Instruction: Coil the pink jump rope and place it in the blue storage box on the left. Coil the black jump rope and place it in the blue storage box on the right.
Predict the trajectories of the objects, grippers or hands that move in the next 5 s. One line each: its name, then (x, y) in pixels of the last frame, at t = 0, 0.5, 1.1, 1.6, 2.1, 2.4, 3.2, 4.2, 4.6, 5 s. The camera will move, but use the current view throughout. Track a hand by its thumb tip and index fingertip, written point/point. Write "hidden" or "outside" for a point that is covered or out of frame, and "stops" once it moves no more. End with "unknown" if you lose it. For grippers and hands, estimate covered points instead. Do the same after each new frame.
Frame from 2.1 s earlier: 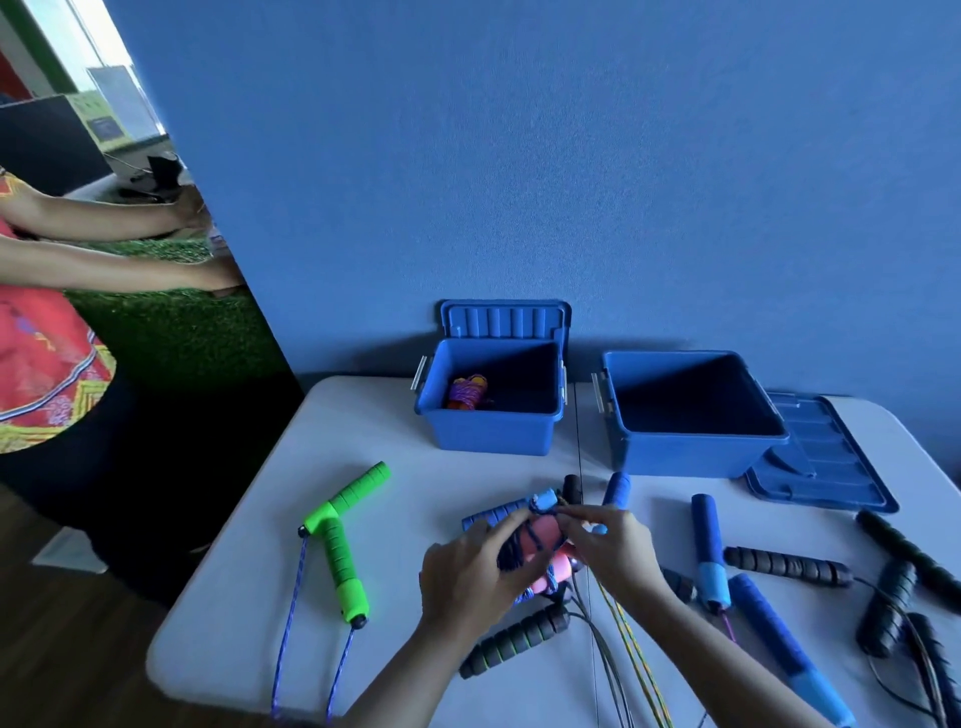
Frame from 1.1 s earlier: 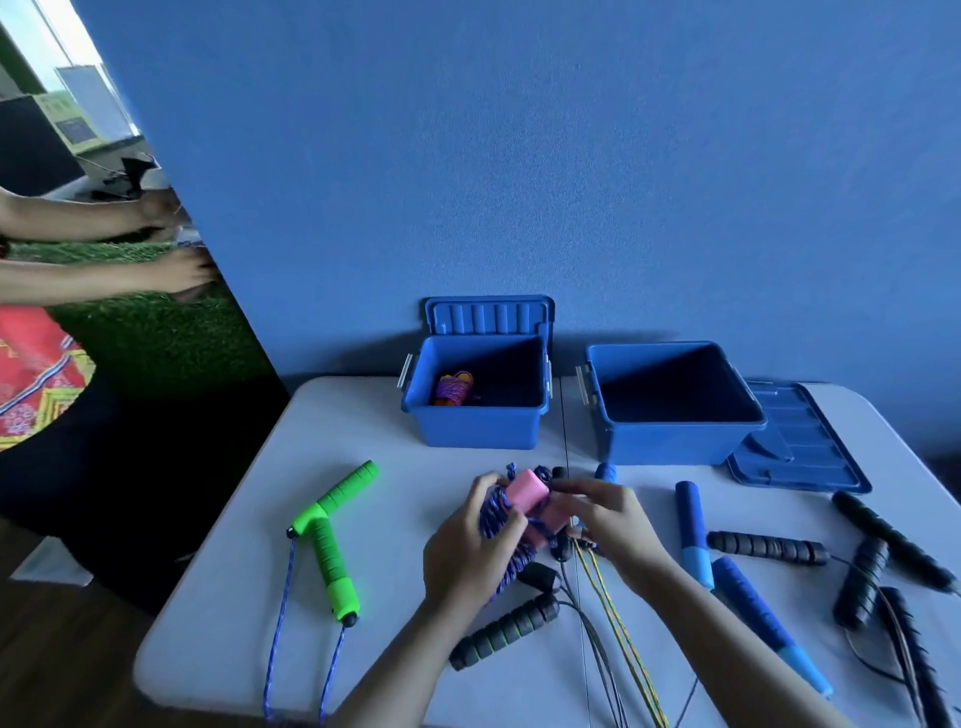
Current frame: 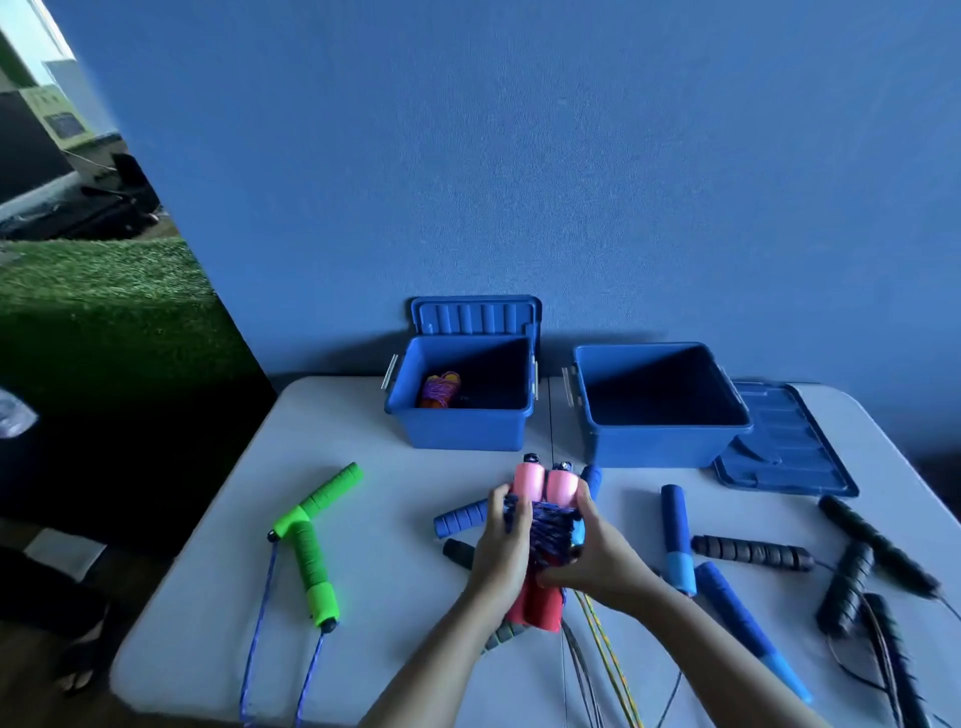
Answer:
pink-handled jump rope: (542, 537) (514, 438) (471, 371) (465, 395) (469, 386) stops
black jump rope: (505, 632) (505, 632) (505, 632) (505, 632) (505, 632) (505, 632) (505, 605) (519, 637) (518, 648) (506, 613)
left hand: (535, 489)/(532, 489) (472, 439)/(463, 426) (430, 392)/(412, 375) (430, 394)/(423, 382) (431, 397)/(423, 380) (444, 409)/(430, 384) (464, 627)/(477, 601) (489, 647)/(488, 583) (494, 660)/(507, 595) (480, 644)/(510, 618)
right hand: (544, 581)/(551, 490) (524, 461)/(536, 413) (472, 385)/(487, 359) (465, 413)/(483, 376) (478, 392)/(491, 376) (507, 401)/(512, 379) (510, 590)/(509, 558) (515, 665)/(510, 600) (539, 677)/(519, 592) (540, 596)/(533, 573)

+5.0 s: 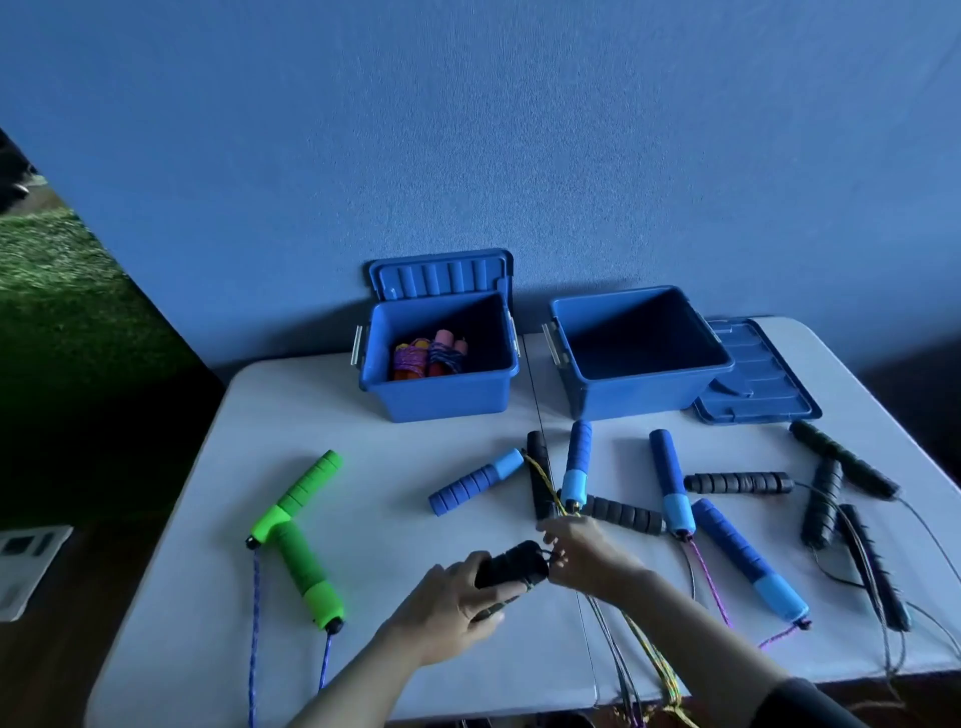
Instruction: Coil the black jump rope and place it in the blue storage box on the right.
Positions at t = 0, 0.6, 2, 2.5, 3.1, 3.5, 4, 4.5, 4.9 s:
black jump rope: (508, 573) (469, 381) (579, 448) (431, 342) (552, 456) (388, 327) (505, 459) (473, 360) (463, 404)
left hand: (502, 617)/(528, 586) (491, 387)/(494, 353) (573, 468)/(579, 388) (430, 334)/(419, 331) (553, 482)/(554, 408) (395, 327)/(366, 308) (492, 470)/(504, 426) (476, 367)/(453, 321) (464, 411)/(452, 371)
right hand: (554, 559)/(542, 537) (514, 413)/(507, 435) (556, 403)/(562, 403) (480, 502)/(490, 517) (544, 409)/(540, 403) (488, 484)/(486, 514) (520, 394)/(522, 407) (506, 426)/(490, 449) (491, 428)/(494, 436)

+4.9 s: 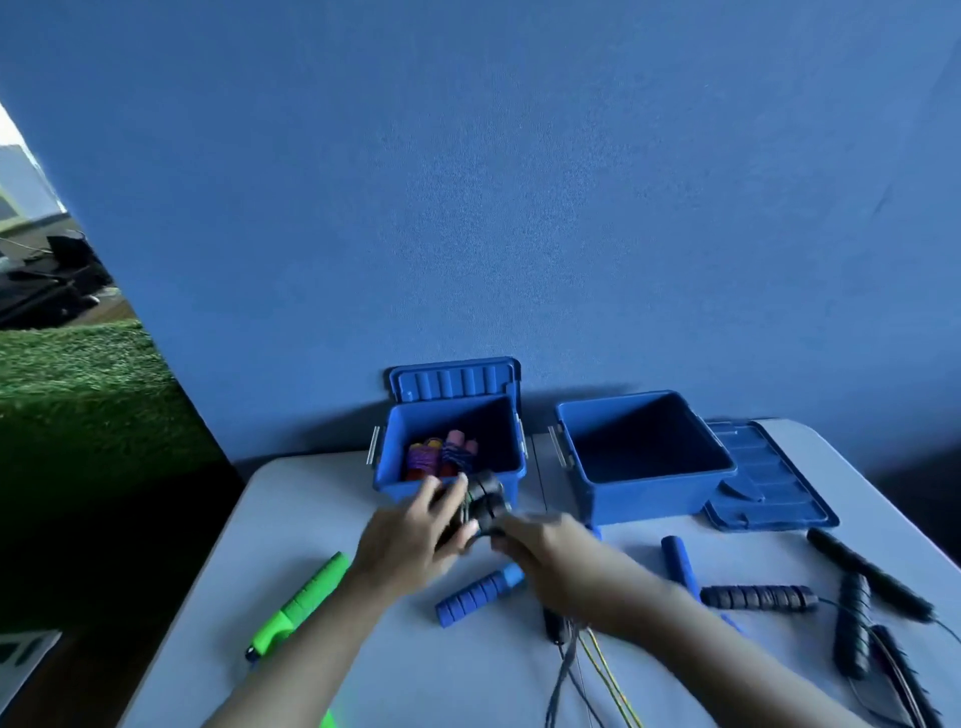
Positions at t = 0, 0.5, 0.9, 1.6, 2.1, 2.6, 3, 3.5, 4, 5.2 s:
black jump rope: (470, 509) (510, 511) (409, 441) (520, 582) (507, 539) (466, 493) (486, 526) (493, 539) (497, 524) (509, 570)
left hand: (470, 517)/(460, 476) (522, 534)/(494, 461) (427, 441)/(390, 415) (533, 613)/(517, 529) (502, 551)/(502, 491) (485, 498)/(459, 468) (503, 547)/(485, 497) (508, 545)/(496, 514) (492, 531)/(487, 498) (493, 578)/(524, 534)
right hand: (494, 536)/(497, 543) (529, 513)/(533, 527) (473, 590)/(470, 609) (528, 523)/(514, 515) (511, 527)/(500, 525) (510, 537)/(496, 538) (506, 552)/(524, 555) (515, 523)/(525, 539) (540, 506)/(538, 518) (520, 516)/(521, 532)

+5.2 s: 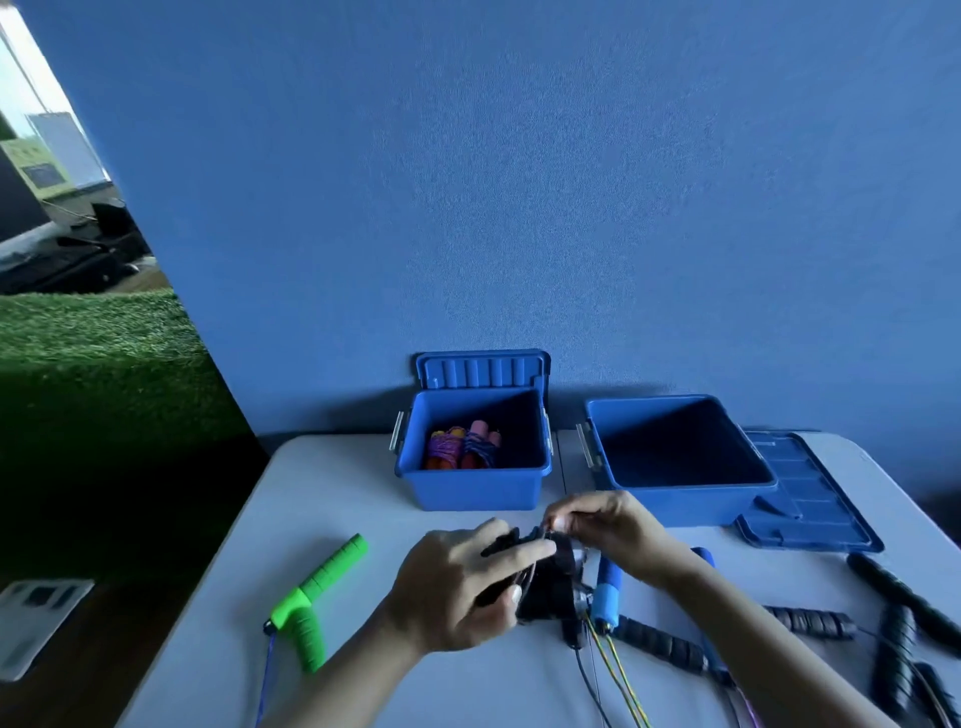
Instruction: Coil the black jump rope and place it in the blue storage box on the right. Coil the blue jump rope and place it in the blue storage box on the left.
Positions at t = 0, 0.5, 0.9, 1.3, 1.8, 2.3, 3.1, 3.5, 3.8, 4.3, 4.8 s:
black jump rope: (536, 576) (515, 534) (527, 520) (580, 511) (663, 445) (640, 443) (614, 439) stops
blue jump rope with yellow cord: (605, 596) (605, 596) (605, 596) (605, 596) (605, 596) (605, 596) (605, 596) (605, 596) (605, 596) (605, 596) (641, 549)
left hand: (518, 583)/(553, 540) (509, 549)/(506, 500) (511, 493)/(507, 467) (568, 498)/(552, 451) (641, 443)/(639, 393) (641, 445)/(597, 409) (608, 423)/(585, 397) (611, 421)/(591, 407) (604, 446)/(593, 420) (544, 540)/(539, 515) (627, 587)/(612, 568)
right hand: (549, 519)/(548, 536) (540, 494)/(529, 507) (526, 533)/(527, 490) (573, 517)/(581, 484) (672, 459)/(660, 433) (645, 448)/(637, 446) (604, 444)/(621, 432) (624, 436)/(634, 438) (645, 439)/(643, 440) (641, 526)/(631, 509) (716, 615)/(716, 590)

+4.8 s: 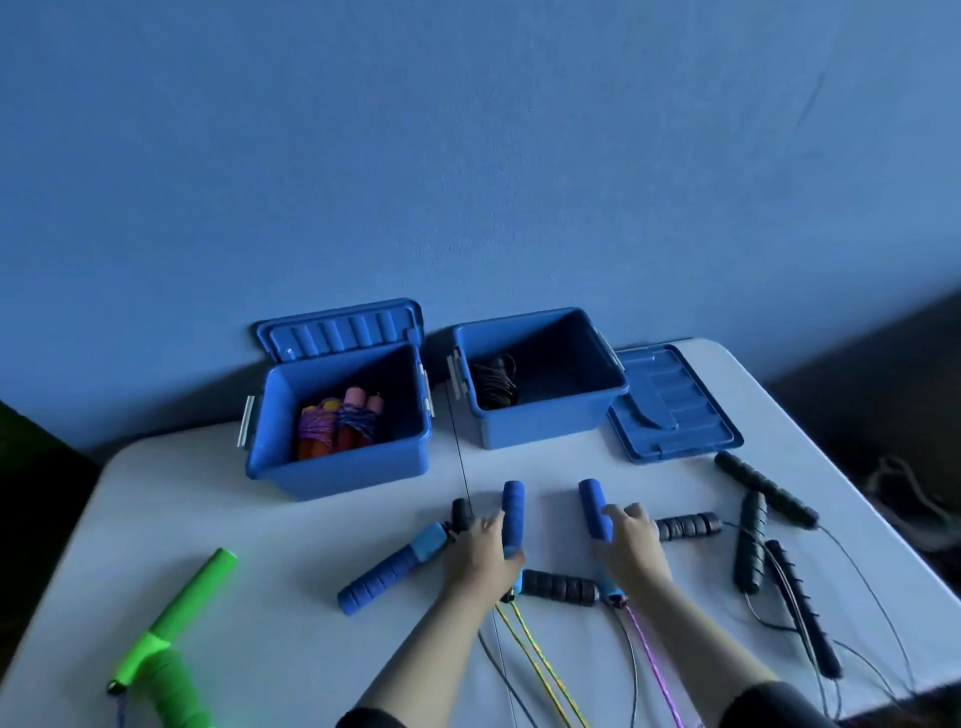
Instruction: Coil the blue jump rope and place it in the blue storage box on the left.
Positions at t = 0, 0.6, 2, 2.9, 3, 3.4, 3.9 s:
blue jump rope with yellow cord: (508, 533) (499, 535) (473, 541) (495, 554) (495, 549) (503, 525) (424, 441)
left hand: (518, 543)/(504, 524) (512, 544)/(494, 511) (429, 587)/(444, 547) (475, 585)/(481, 531) (492, 586)/(489, 534) (504, 572)/(520, 547) (437, 432)/(436, 421)
right hand: (604, 546)/(604, 519) (615, 559)/(616, 539) (485, 546)/(492, 532) (526, 579)/(507, 546) (517, 564)/(509, 538) (517, 504)/(519, 518) (477, 481)/(462, 498)

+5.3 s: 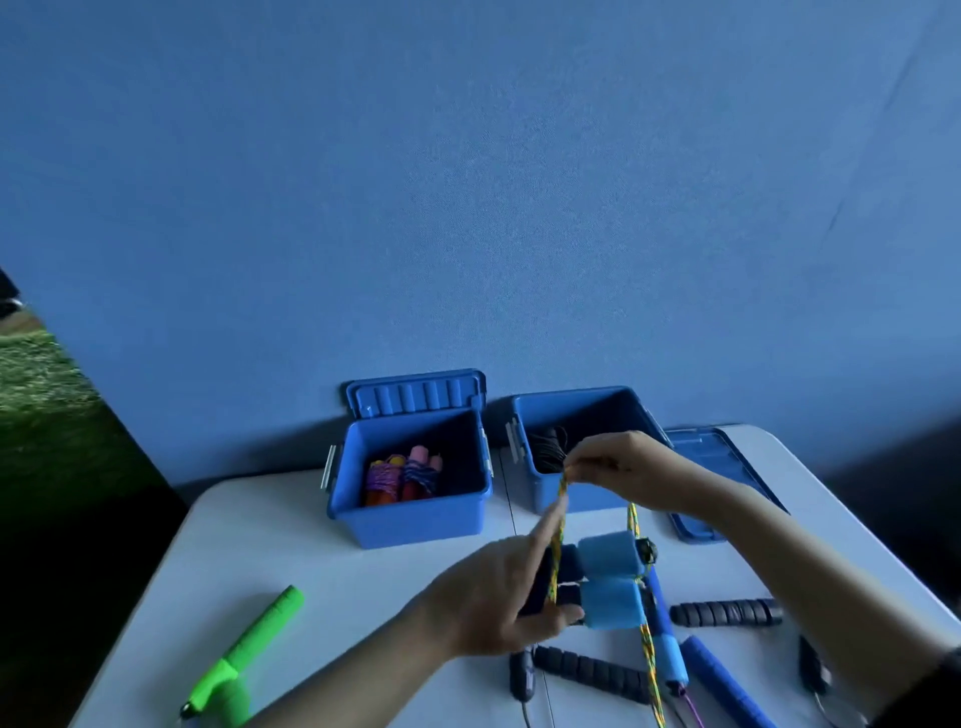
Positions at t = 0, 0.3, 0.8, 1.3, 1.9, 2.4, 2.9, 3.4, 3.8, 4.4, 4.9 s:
blue jump rope with yellow cord: (578, 579) (547, 513) (501, 532) (541, 569) (454, 512) (528, 612) (476, 481) (472, 510) (528, 604) (492, 539) (446, 556)
left hand: (582, 608)/(570, 494) (548, 518)/(541, 477) (497, 526)/(484, 510) (556, 627)/(540, 526) (477, 533)/(448, 467) (535, 636)/(529, 559) (490, 497)/(488, 458) (488, 512)/(460, 468) (523, 609)/(530, 546) (506, 549)/(491, 491) (462, 566)/(438, 503)
right hand: (567, 473)/(564, 481) (573, 546)/(578, 534) (522, 564)/(531, 573) (549, 541)/(550, 536) (501, 608)/(507, 616) (538, 558)/(531, 553) (547, 533)/(542, 568) (522, 604)/(543, 613) (533, 549)/(533, 548) (521, 565)/(513, 585) (500, 604)/(506, 616)

